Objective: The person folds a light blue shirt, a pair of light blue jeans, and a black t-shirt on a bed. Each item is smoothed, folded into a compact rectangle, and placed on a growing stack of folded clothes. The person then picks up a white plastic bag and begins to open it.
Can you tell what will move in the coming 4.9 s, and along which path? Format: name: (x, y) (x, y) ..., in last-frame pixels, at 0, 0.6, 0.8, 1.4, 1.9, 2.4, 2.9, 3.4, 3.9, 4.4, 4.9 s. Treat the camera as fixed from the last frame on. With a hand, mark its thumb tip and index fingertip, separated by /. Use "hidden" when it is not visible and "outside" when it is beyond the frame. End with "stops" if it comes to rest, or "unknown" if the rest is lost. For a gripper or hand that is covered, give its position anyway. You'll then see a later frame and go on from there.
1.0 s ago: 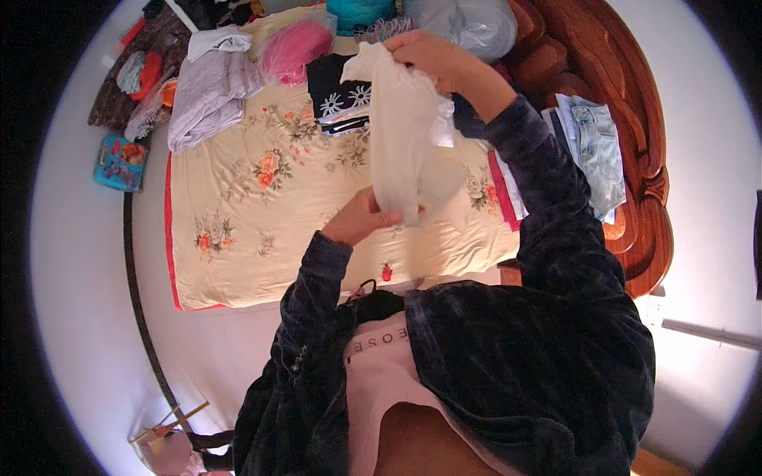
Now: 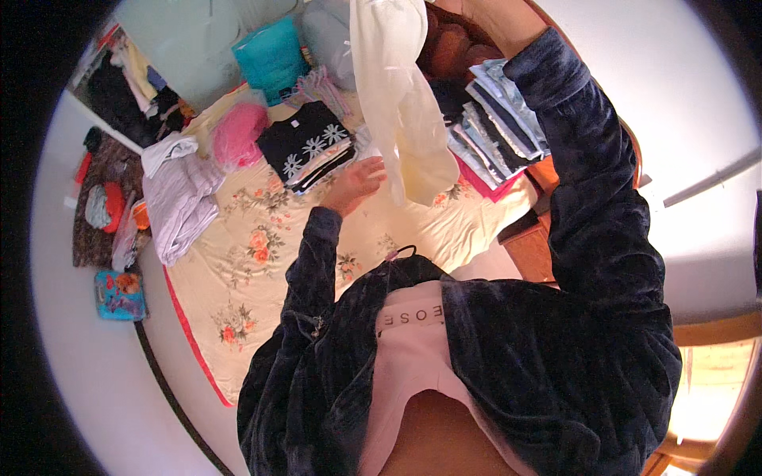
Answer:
pair of cream socks: (399, 101) (479, 93) (465, 126) (394, 138) (399, 135) (402, 139) (392, 148) (352, 106) (375, 166) (376, 152) (380, 153)
left hand: (376, 182)/(381, 161) (384, 136)/(391, 131) (369, 112)/(368, 100) (386, 115)/(386, 108) (355, 96)/(364, 94) (374, 94)/(390, 89) (380, 98)/(381, 96) (337, 37)/(339, 40) (300, 100)/(349, 100) (312, 108)/(356, 99) (325, 156)/(366, 134)
right hand: outside (587, 40)/(572, 27) (584, 143)/(574, 136) (425, 149)/(444, 100) (421, 119)/(417, 103) (406, 110)/(407, 100) (394, 107)/(423, 65) (364, 182)/(360, 171) (370, 136)/(348, 133) (366, 110)/(346, 115) (368, 95)/(352, 102)

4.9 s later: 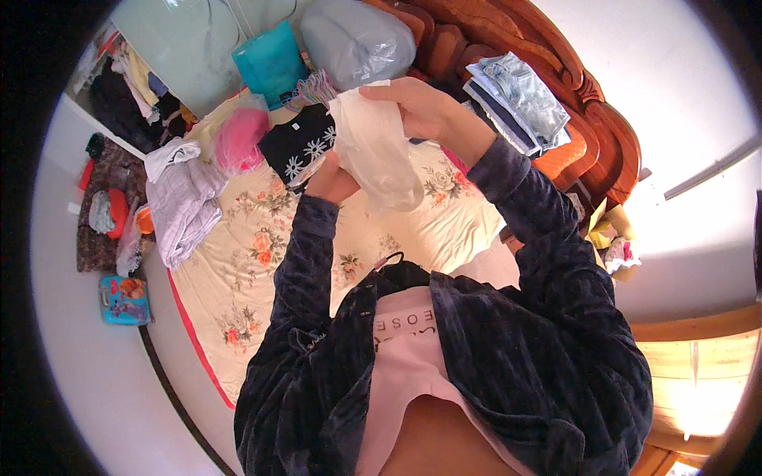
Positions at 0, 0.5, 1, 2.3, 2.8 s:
pair of cream socks: (376, 149) (381, 149) (388, 177) (451, 209) (432, 159)
left hand: (322, 152)/(363, 130) (386, 173)/(384, 148) (366, 163)/(380, 159) (443, 193)/(442, 190) (406, 303)/(405, 304)
right hand: (363, 91)/(347, 99) (365, 95)/(350, 100) (408, 203)/(415, 192) (457, 204)/(452, 205) (437, 161)/(442, 150)

